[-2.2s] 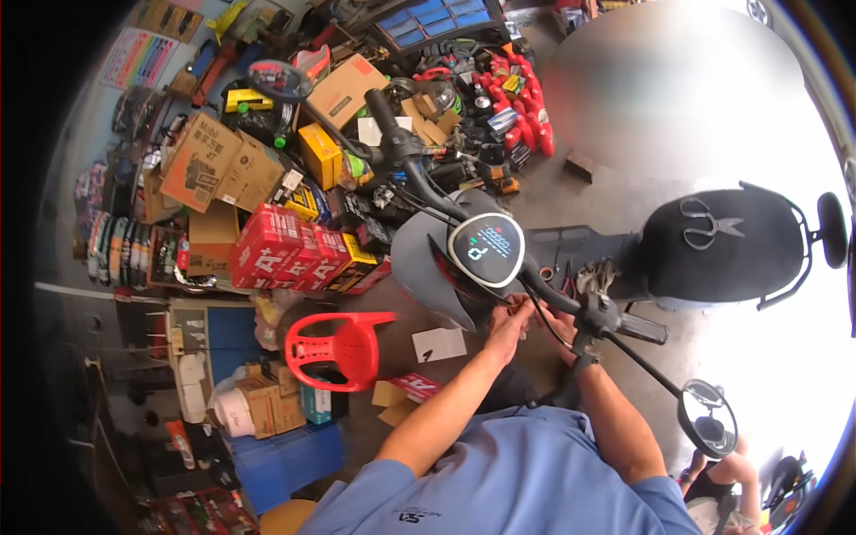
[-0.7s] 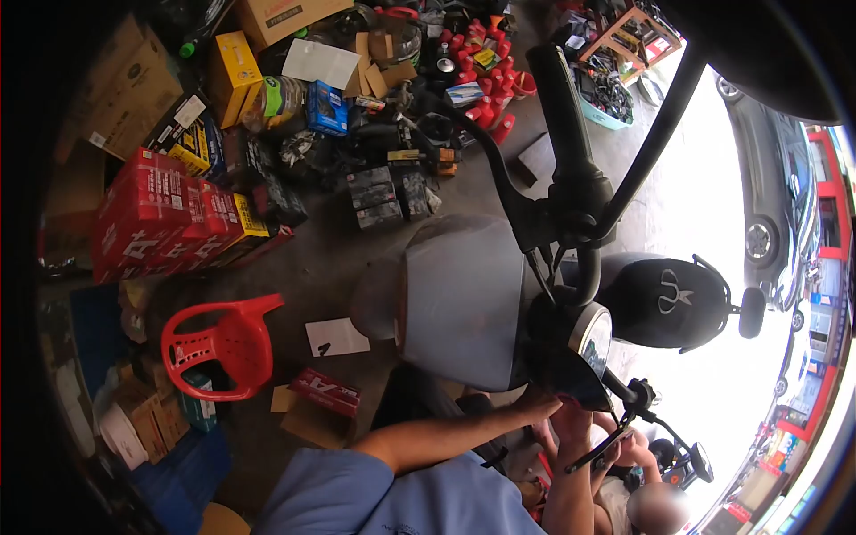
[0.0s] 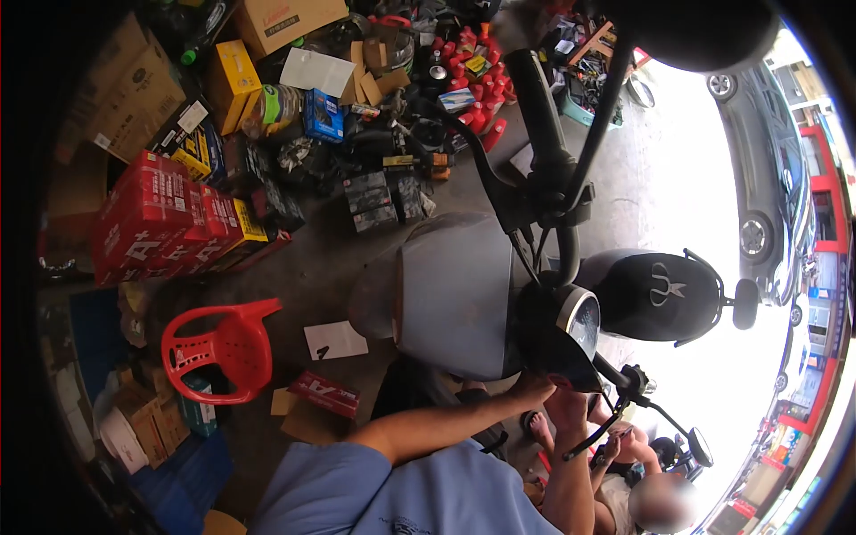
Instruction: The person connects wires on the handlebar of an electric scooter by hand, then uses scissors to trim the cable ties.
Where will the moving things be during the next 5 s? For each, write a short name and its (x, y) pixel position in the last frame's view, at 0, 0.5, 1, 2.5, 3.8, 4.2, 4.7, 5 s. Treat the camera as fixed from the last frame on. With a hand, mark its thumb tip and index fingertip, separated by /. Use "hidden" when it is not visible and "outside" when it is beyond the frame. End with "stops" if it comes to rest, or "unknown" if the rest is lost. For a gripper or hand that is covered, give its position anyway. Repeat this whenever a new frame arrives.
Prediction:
left hand: (550, 385)/(554, 374) (564, 372)/(562, 369) (573, 369)/(567, 371) (575, 374)/(569, 372) (575, 375)/(569, 372) (570, 378)/(567, 374) (569, 371)/(565, 371) (568, 371)/(562, 368)
right hand: (574, 380)/(559, 359) (570, 379)/(563, 380) (575, 385)/(572, 386) (567, 378)/(565, 378) (568, 379)/(570, 378) (572, 376)/(570, 376) (572, 371)/(570, 369) (572, 364)/(568, 364)

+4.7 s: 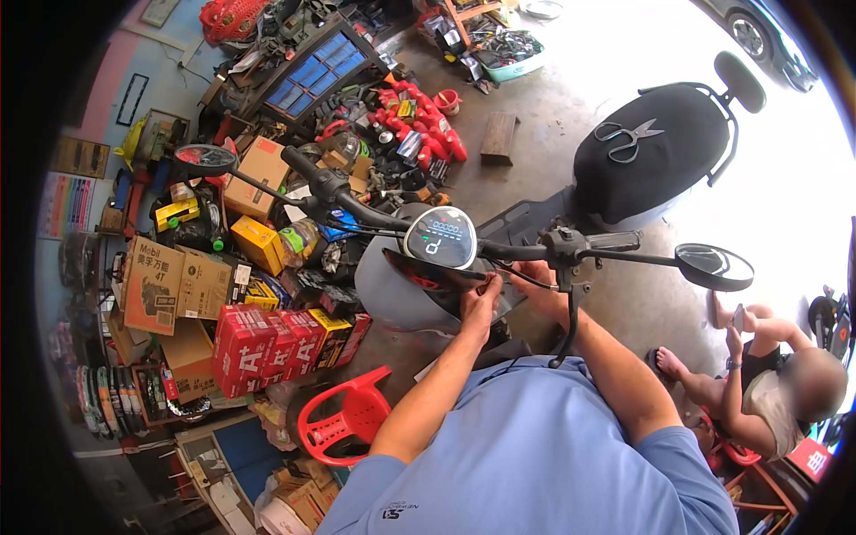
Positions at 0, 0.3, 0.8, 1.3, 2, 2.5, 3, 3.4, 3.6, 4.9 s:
left hand: (499, 277)/(499, 280) (499, 277)/(496, 279) (501, 278)/(496, 278) (500, 278)/(500, 278) (500, 285)/(502, 282) (513, 317)/(512, 293) (390, 313)/(390, 302) (285, 219)/(278, 169) (286, 191)/(298, 147) unknown
right hand: (510, 276)/(512, 276) (513, 270)/(514, 273) (514, 270)/(515, 273) (511, 274)/(514, 273) (518, 271)/(517, 272) (504, 314)/(504, 312) (526, 301)/(532, 302) (520, 303)/(526, 302) (524, 300)/(531, 305) (533, 304)/(540, 309)

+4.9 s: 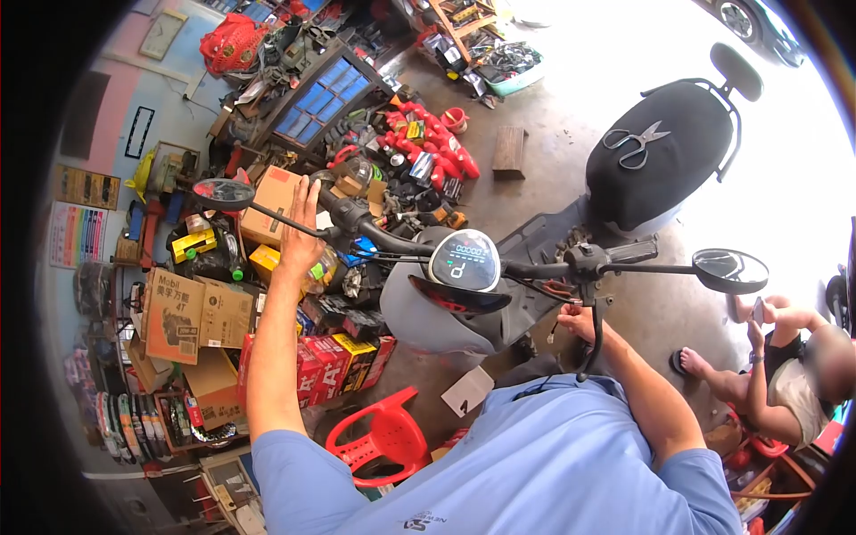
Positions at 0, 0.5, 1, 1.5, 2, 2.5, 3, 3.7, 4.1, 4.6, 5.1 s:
right hand: (557, 318)/(564, 322) (558, 316)/(565, 323) (558, 316)/(565, 322) (556, 317)/(564, 321) (595, 305)/(598, 305) (631, 299)/(633, 300) (610, 272)/(611, 275) (637, 328)/(636, 327) (664, 371)/(663, 365) (620, 393)/(623, 387) (580, 372)/(579, 365)

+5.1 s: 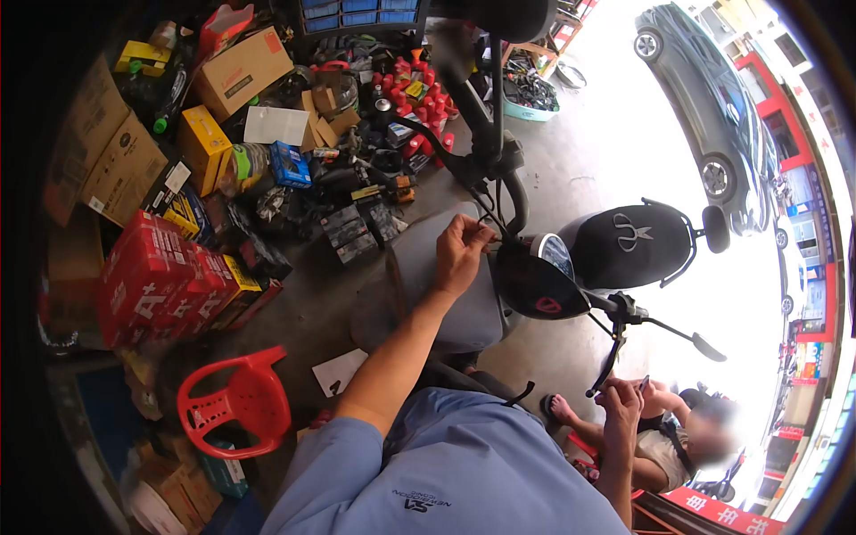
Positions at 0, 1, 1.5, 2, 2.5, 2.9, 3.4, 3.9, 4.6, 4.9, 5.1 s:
right hand: (612, 388)/(608, 383) (605, 387)/(603, 383) (603, 385)/(600, 380) (607, 386)/(604, 379) (607, 388)/(605, 381) (607, 388)/(605, 380) (607, 381)/(604, 376) (607, 381)/(605, 375) (639, 204)/(635, 206) (636, 232)/(633, 237) (624, 232)/(621, 240)

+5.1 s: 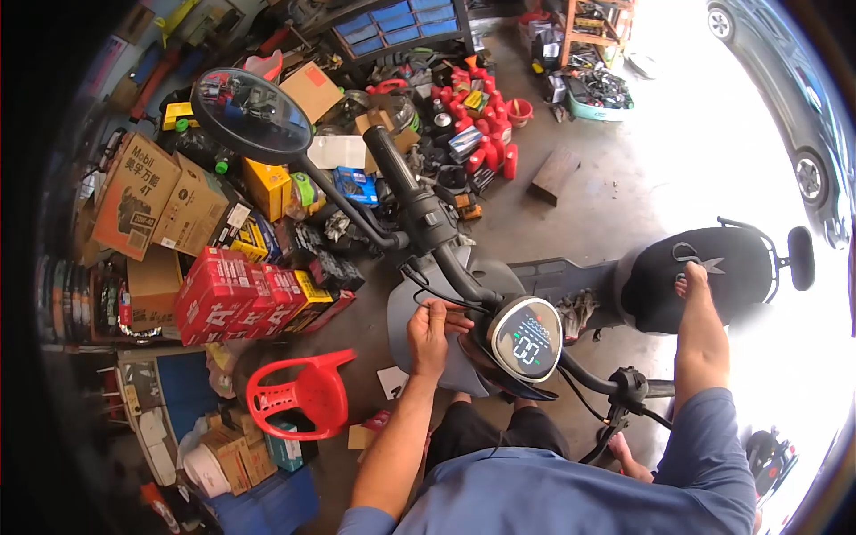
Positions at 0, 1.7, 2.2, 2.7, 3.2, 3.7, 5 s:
large black-handled scissors: (695, 263) (673, 427) (386, 428) (363, 376) (331, 395) (320, 421) (354, 369)
left hand: (437, 300)/(453, 307) (401, 373)/(410, 366) (366, 388)/(373, 384) (380, 344)/(388, 343) (347, 298)/(353, 304) (373, 315)/(379, 321) (468, 305)/(462, 309)
right hand: (687, 266)/(684, 274) (656, 457)/(621, 419) (393, 432)/(371, 421) (367, 390)/(366, 384) (325, 402)/(323, 385) (314, 428)/(315, 408) (344, 381)/(348, 360)

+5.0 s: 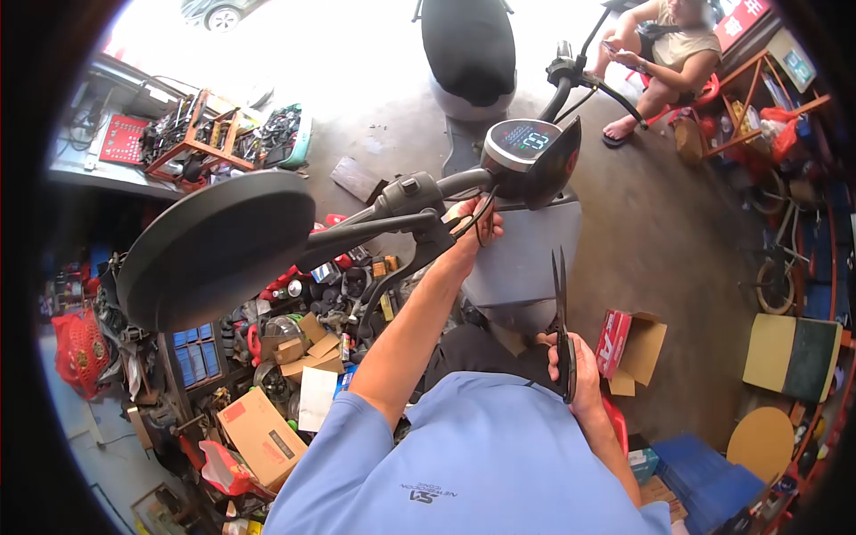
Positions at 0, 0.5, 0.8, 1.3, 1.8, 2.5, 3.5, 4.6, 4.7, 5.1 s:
large black-handled scissors: (563, 328) (565, 329) (552, 308) (534, 290) (523, 278) (524, 278) (527, 283) (548, 307) (556, 305) (564, 305)
left hand: (490, 198)/(493, 208) (489, 205)/(492, 212) (493, 214)/(496, 222) (495, 221)/(496, 222) (496, 229)/(495, 232) (495, 215)/(497, 219) (492, 202)/(494, 211) (493, 198)/(493, 210) (489, 200)/(491, 212) (484, 202)/(488, 218)
right hand: (577, 337)/(552, 339) (578, 341)/(553, 342) (566, 320)/(548, 322) (546, 308)/(539, 306) (519, 312)/(540, 307) (520, 312)/(538, 305) (525, 319)/(542, 310) (539, 331)/(553, 320) (544, 331)/(558, 320) (552, 326)/(565, 316)

